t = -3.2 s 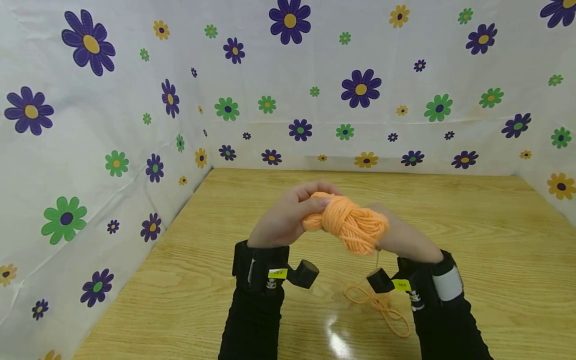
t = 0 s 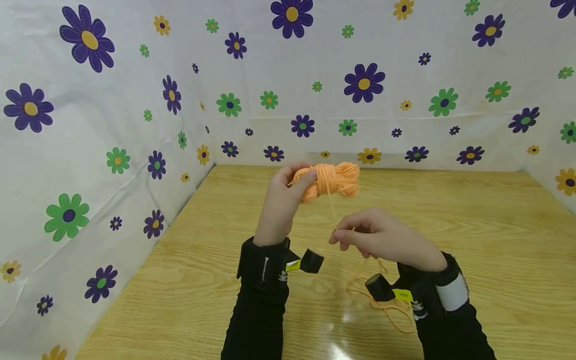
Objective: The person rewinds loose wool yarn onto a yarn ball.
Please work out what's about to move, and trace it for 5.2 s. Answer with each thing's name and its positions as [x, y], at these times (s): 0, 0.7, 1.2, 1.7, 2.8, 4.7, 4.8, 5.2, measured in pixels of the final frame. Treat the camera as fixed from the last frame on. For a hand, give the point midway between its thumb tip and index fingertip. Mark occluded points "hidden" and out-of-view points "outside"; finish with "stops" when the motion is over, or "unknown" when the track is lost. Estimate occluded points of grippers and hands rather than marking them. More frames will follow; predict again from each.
orange yarn ball: [328, 180] [344, 198] [352, 230] [349, 236] [328, 207] [340, 207] [345, 216] [350, 238]
left hand: [304, 171] [320, 182] [334, 208] [337, 217] [313, 192] [319, 188] [323, 196] [336, 218]
right hand: [323, 236] [325, 231] [344, 220] [352, 211] [358, 207] [328, 227] unknown

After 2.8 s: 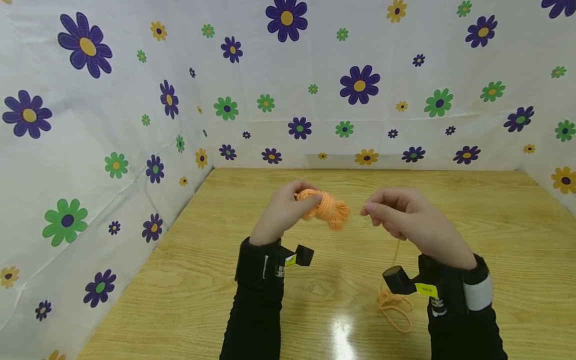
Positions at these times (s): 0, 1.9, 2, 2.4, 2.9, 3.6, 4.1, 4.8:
orange yarn ball: [324, 208] [335, 208] [340, 217] [345, 239] [339, 231] [329, 212] [318, 195] [305, 174]
left hand: [309, 194] [314, 190] [318, 197] [332, 219] [328, 215] [316, 199] [302, 184] [283, 167]
right hand: [352, 208] [325, 228] unknown

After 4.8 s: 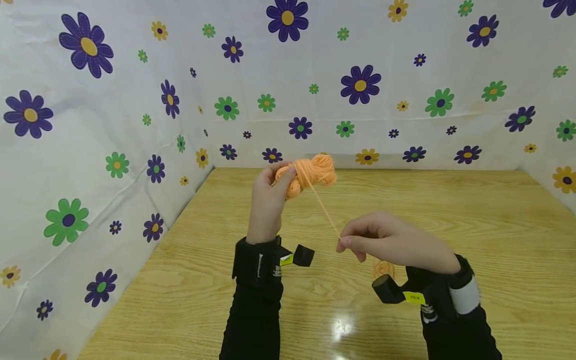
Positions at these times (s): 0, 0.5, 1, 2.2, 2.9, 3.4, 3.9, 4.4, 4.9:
orange yarn ball: [306, 174] [316, 174] [342, 216] [338, 216] [326, 194] [317, 182] [297, 166] [296, 161] [323, 194]
left hand: [284, 167] [292, 166] [320, 196] [325, 201] [309, 182] [296, 173] [274, 162] [269, 158] [302, 180]
right hand: [330, 243] [323, 241] [337, 216] [348, 207] [339, 215] [327, 230] [321, 243] [319, 243] [333, 227]

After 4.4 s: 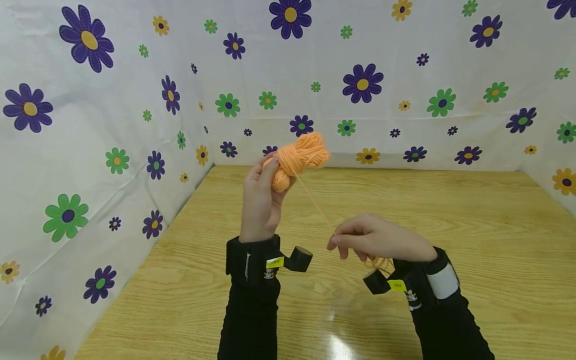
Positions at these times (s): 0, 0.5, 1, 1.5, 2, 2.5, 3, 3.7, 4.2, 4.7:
orange yarn ball: [298, 159] [326, 193] [341, 233] [341, 236] [339, 225] [333, 205] [325, 188] [317, 175] [305, 165] [315, 184]
left hand: [272, 156] [304, 178] [326, 211] [331, 216] [326, 209] [318, 191] [306, 176] [293, 165] [280, 159] [295, 169]
right hand: [321, 241] [334, 226] [345, 212] [352, 206] [344, 215] [326, 232] [313, 240] [316, 237] [321, 233] [326, 230]

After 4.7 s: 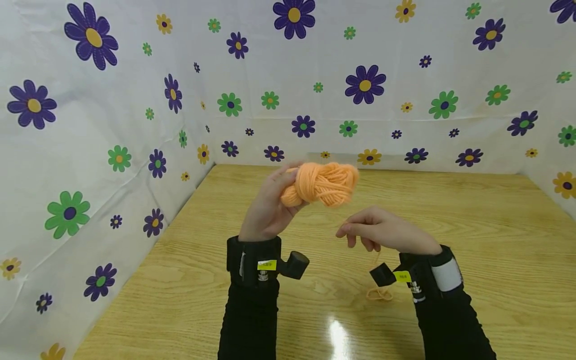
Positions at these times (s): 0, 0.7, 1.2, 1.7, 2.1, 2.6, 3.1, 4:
orange yarn ball: [319, 184] [339, 231] [343, 234] [339, 229] [334, 213] [321, 183] [318, 173] [345, 214]
left hand: [298, 169] [325, 208] [332, 215] [328, 213] [322, 199] [302, 174] [295, 165] [323, 193]
right hand: [329, 230] [349, 210] [361, 197] [361, 194] [358, 199] [337, 218] [323, 235] unknown

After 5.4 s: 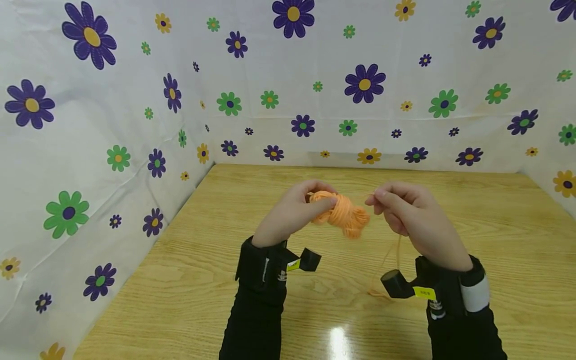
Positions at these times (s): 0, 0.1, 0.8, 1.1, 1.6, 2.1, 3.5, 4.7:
orange yarn ball: [338, 211] [337, 207] [328, 185] [328, 180] [334, 190] [345, 214] [342, 220] [327, 187]
left hand: [325, 197] [322, 192] [309, 174] [305, 171] [310, 176] [323, 194] [327, 203] [307, 175]
right hand: [357, 197] [352, 203] [323, 225] [317, 231] [318, 226] [332, 216] [352, 205] [328, 226]

